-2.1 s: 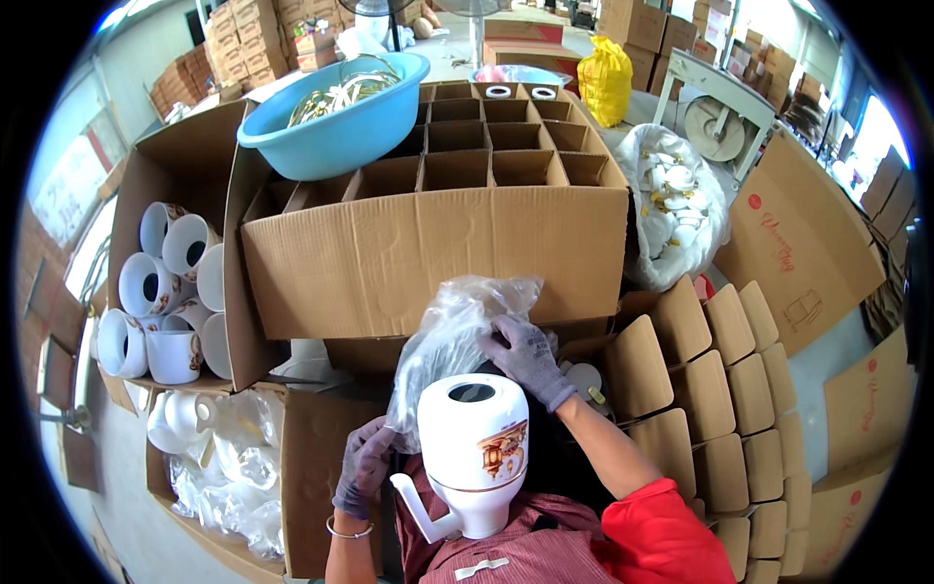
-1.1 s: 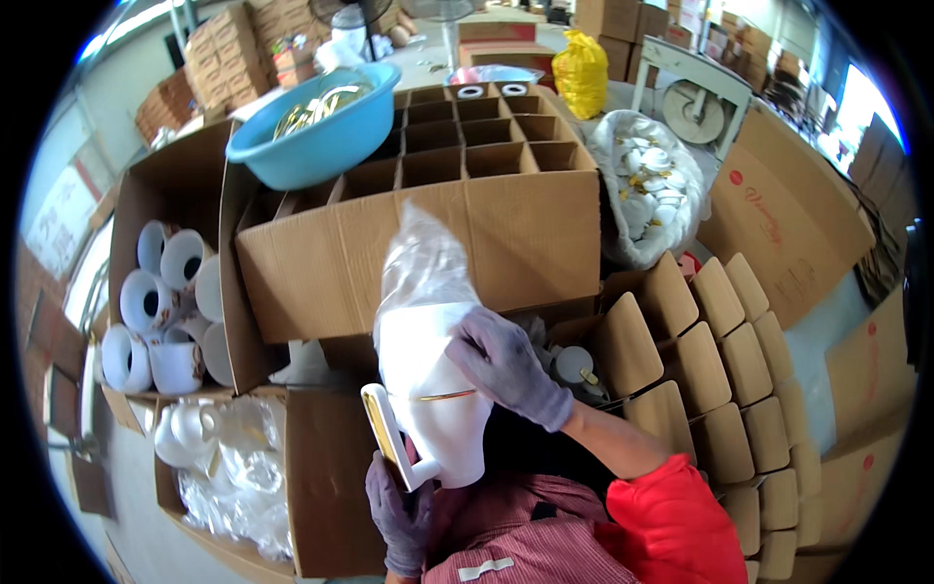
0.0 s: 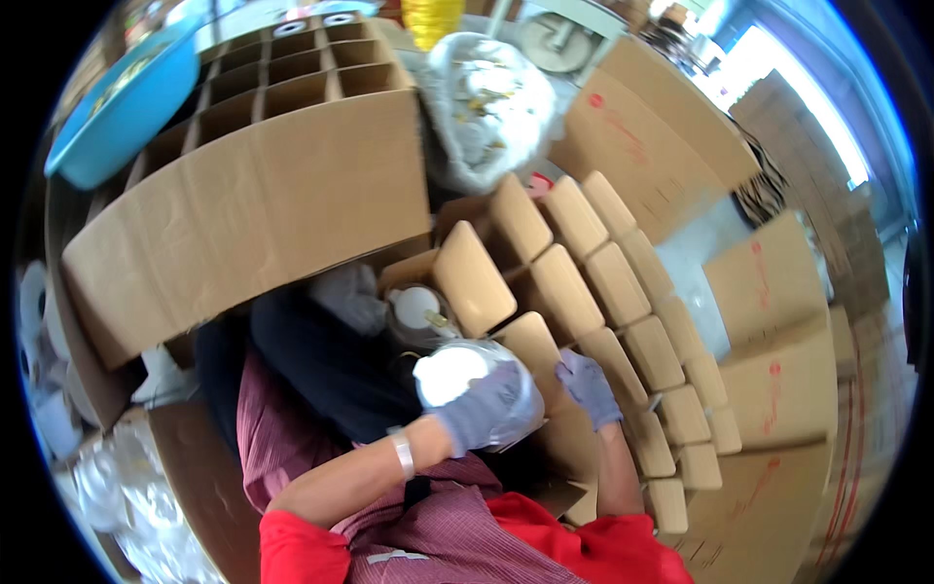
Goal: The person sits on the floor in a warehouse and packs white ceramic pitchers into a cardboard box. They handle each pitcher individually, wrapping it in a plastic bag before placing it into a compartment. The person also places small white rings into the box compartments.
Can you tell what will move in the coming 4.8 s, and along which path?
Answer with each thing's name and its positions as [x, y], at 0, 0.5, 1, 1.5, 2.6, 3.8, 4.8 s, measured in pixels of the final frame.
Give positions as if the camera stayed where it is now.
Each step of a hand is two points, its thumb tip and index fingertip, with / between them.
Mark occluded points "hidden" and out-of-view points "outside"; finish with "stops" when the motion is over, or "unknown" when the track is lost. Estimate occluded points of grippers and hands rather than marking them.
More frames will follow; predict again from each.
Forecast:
white pitcher body with handle: [90, 485] [90, 485] [97, 484] [109, 509] [312, 375] [313, 439] [328, 441]
thin gold ring: hidden hidden hidden hidden hidden [268, 322] [341, 412]
thin gold ring: hidden hidden hidden hidden hidden [311, 328] [423, 539]
left hand: [513, 410]/[517, 399] [196, 447]/[184, 430] [120, 485]/[117, 491] [135, 567]/[129, 556] [321, 456]/[311, 421] [240, 422]/[252, 382] outside
right hand: [556, 364]/[561, 364] [484, 327]/[481, 315] [401, 333]/[402, 312] [228, 376]/[210, 328] [461, 91]/[462, 85] [276, 263]/[285, 263] [356, 361]/[366, 359]

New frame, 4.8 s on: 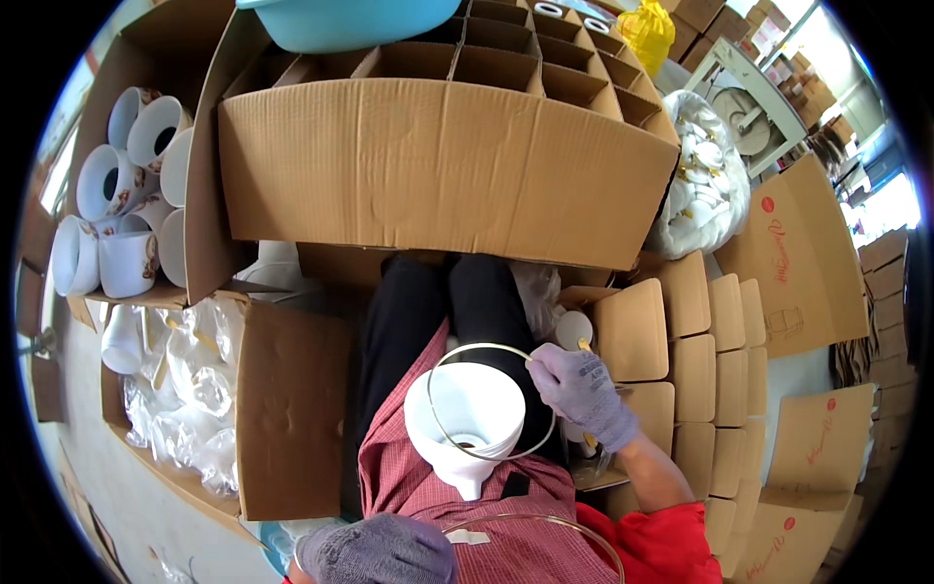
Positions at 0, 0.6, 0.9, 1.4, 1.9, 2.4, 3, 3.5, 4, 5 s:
white pitcher body with handle: [464, 423] [460, 419] [466, 440] [472, 452] [465, 443] [466, 474] [454, 465] [478, 452] [515, 333] [365, 214]
thin gold ring: [492, 401] [459, 404] [467, 436] [475, 457] [467, 441] [467, 478] [455, 475] [482, 459] [571, 297] hidden
thin gold ring: [528, 547] outside stops
left hand: outside [405, 410]/[401, 379] [406, 434]/[408, 401] [405, 440]/[425, 404] [434, 427]/[431, 397] [444, 460]/[437, 426] [380, 449]/[424, 403] [430, 453]/[423, 396] [465, 341]/[475, 318] [478, 245]/[462, 203]
right hand: [533, 362]/[540, 363] [508, 372]/[516, 373] [518, 394]/[508, 374] [530, 427]/[517, 401] [510, 393]/[493, 383] [495, 437]/[479, 401] [511, 433]/[513, 412] [523, 512]/[496, 496] [628, 318]/[604, 296] [685, 141]/[690, 143]

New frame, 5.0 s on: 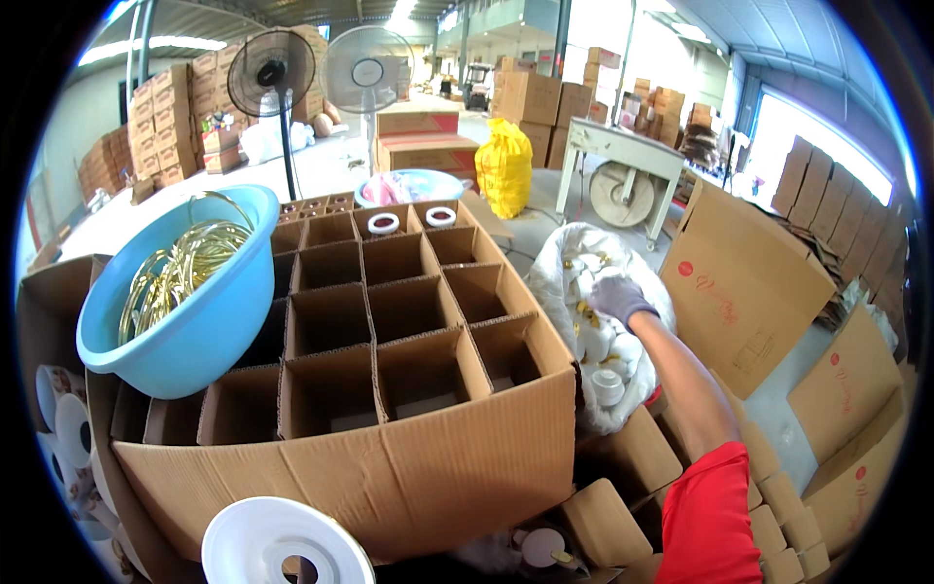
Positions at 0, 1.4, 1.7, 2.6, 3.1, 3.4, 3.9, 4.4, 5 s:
white pitcher body with handle: [285, 552] outside outside outside outside outside outside outside hidden
silvery glass liner with white neck ring: [382, 223] outside outside outside outside outside outside outside hidden
left hand: [403, 553]/[370, 515] outside outside outside outside outside outside outside unknown
right hand: [583, 299]/[589, 293] outside outside outside outside outside outside [217, 556]/[199, 525] unknown

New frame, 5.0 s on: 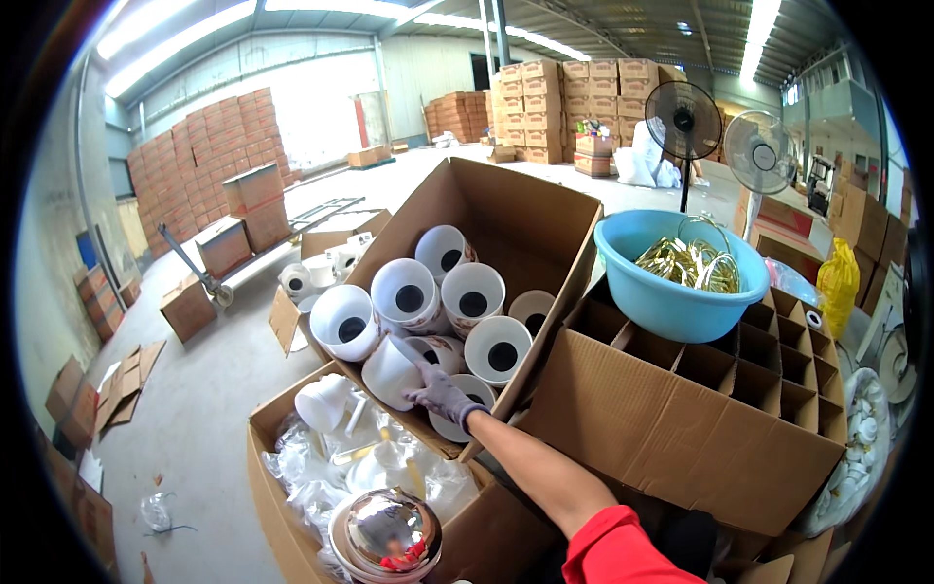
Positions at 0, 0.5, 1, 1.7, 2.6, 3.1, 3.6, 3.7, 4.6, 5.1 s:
white pitcher body with handle: [372, 543] [512, 558] [623, 569] [639, 580] [662, 573] [641, 562] [643, 553] [645, 554] [597, 553] outside
thin gold ring: [538, 545] [521, 558] [657, 571] outside [705, 581] [670, 565] [661, 560] [669, 559] [609, 570] outside
silvery glass liner with white neck ring: [390, 531] [553, 558] [674, 575] hidden hidden hidden hidden hidden hidden hidden
white pitcher base with printed picture: [395, 372] [703, 541] [715, 576] outside outside [705, 569] [694, 565] [700, 563] outside outside
left hand: [365, 554]/[397, 529] [453, 573]/[491, 552] outside/[586, 581] outside outside/[623, 573] [590, 553]/[600, 558] [573, 543]/[594, 566] [583, 548]/[592, 573] [552, 553]/[568, 524] outside/[639, 572]
right hand: [403, 390]/[414, 362] [705, 582]/[715, 558] outside [746, 583]/[736, 554] [769, 546]/[739, 536] [759, 554]/[747, 522] [723, 573]/[738, 522] [725, 568]/[736, 522] outside [815, 496]/[821, 482]

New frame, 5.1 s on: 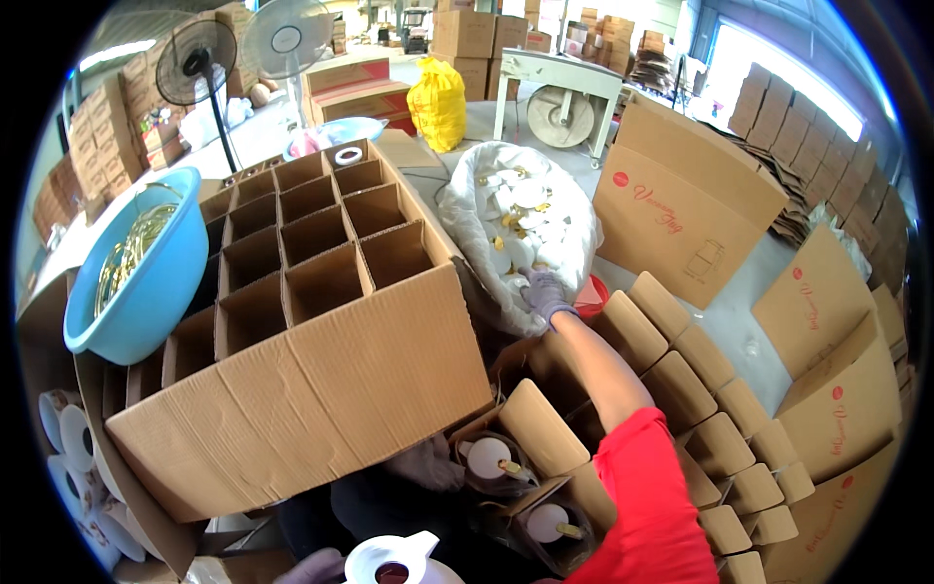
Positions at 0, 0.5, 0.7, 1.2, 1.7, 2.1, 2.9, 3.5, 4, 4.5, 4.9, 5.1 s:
white pitcher body with handle: [397, 565] [402, 582] outside outside outside outside outside outside stops
thin gold ring: outside outside outside outside outside outside [334, 583] outside stops
white pitcher base with printed picture: outside outside outside outside outside outside [298, 583] outside stops
white lid with gold lever: hidden [518, 286] [448, 489] [425, 577] [426, 581] [412, 566] outside hidden hidden hidden hidden hidden
clear plastic bag: hidden hidden hidden hidden hidden hidden hidden [432, 487] [309, 438] [358, 452] [338, 445] [320, 437]
left hand: outside/[338, 569] outside/[362, 568] outside/[380, 576] outside outside outside outside [320, 580]/[316, 563] [234, 491]/[245, 473] [323, 544]/[332, 520] [259, 496]/[278, 490] [247, 502]/[272, 493]
right hand: [519, 291]/[515, 273] [522, 303]/[525, 277] [474, 496]/[451, 458] outside/[388, 555] [428, 577]/[395, 544] outside [334, 573]/[306, 541] [447, 484]/[457, 488] [414, 398]/[418, 399] [342, 500]/[330, 479] [327, 533]/[314, 444] [325, 504]/[328, 470]

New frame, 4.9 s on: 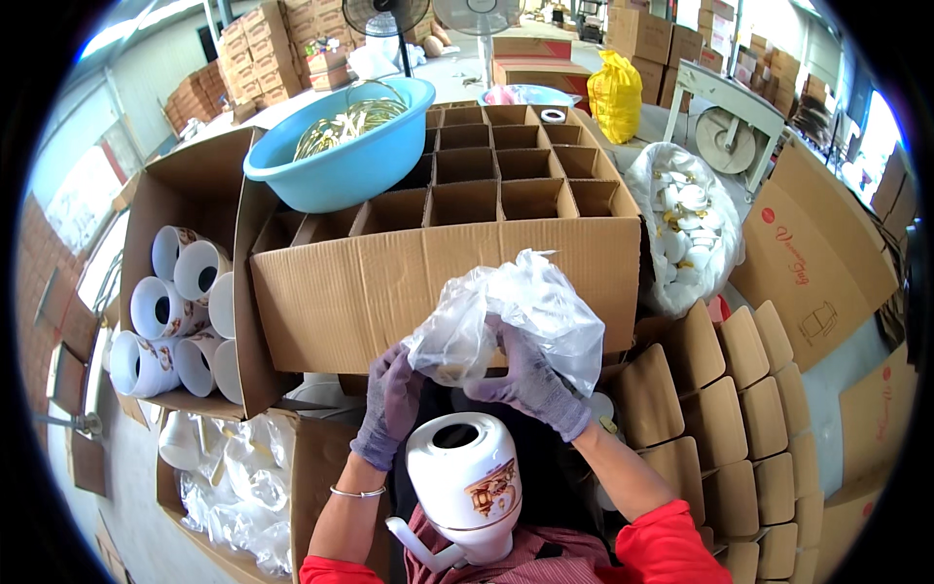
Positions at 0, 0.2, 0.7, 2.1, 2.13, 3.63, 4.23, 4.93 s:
white pitcher body with handle: [479, 534] [479, 534] [479, 534] [526, 507] [536, 514] hidden hidden hidden
thin gold ring: [474, 515] [474, 515] [474, 515] [602, 482] [608, 498] hidden hidden hidden
thin gold ring: hidden hidden hidden outside outside hidden hidden [478, 474]
white pitcher base with printed picture: [464, 470] [464, 470] [464, 470] [638, 451] [651, 469] hidden hidden hidden
clear plastic bag: [511, 324] [490, 318] [454, 358] [576, 484] [601, 510] hidden hidden hidden
white pitcher body with handle: [180, 442] [180, 442] [180, 442] hidden hidden [177, 448] [249, 447] [458, 490]
left hand: [413, 347]/[433, 348] [392, 351]/[421, 352] [392, 433]/[411, 420] [490, 518]/[479, 463] [496, 522]/[492, 470] [211, 447]/[206, 448] [243, 491]/[253, 474] [486, 527]/[491, 496]
right hand: [462, 398]/[485, 321] [463, 379]/[476, 353] [537, 384]/[544, 368] [639, 555]/[633, 541] [684, 540]/[688, 524] [673, 428]/[660, 422] [495, 267]/[491, 250] [508, 455]/[473, 439]

